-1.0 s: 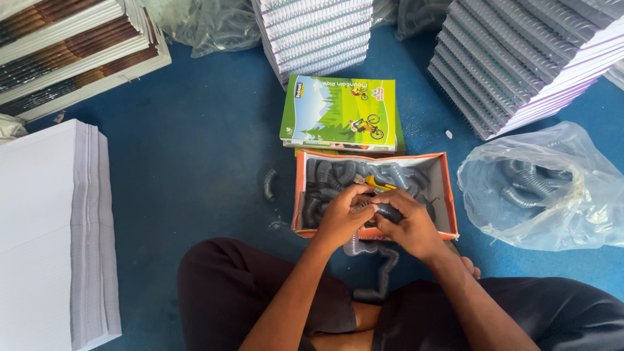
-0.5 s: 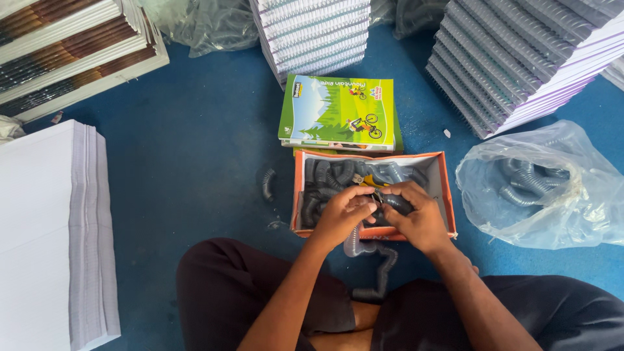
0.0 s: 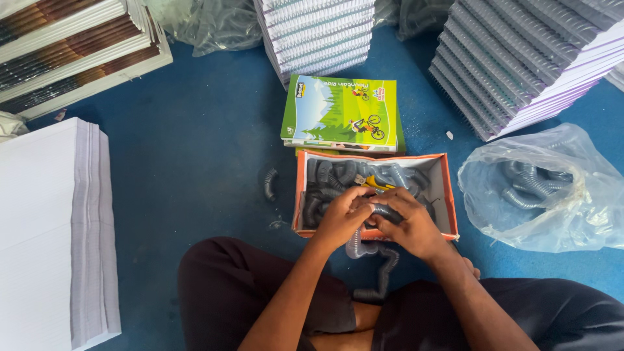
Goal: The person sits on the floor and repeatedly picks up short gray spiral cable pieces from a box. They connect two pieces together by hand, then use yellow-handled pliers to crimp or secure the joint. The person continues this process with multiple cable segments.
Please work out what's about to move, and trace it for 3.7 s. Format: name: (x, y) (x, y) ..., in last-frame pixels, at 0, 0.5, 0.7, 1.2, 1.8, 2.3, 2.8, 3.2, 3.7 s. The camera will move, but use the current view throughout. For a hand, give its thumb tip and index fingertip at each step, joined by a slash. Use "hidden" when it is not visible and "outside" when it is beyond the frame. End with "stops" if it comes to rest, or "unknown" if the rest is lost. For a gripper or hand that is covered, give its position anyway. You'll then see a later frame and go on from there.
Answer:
yellow-handled pliers: (378, 184) (378, 184) (378, 184) (378, 184) (379, 186) (390, 194) (393, 202) (390, 203) (389, 206)
left hand: (369, 207)/(374, 193) (377, 207)/(375, 196) (375, 208)/(379, 200) (373, 202)/(371, 198) (363, 189)/(360, 186) stops
right hand: (375, 223)/(373, 199) (386, 212)/(383, 194) (389, 209)/(384, 193) (392, 206)/(395, 182) (385, 206)/(389, 190) (396, 209)/(404, 193) (399, 217)/(403, 201) (397, 216)/(399, 200) (392, 215)/(397, 206)

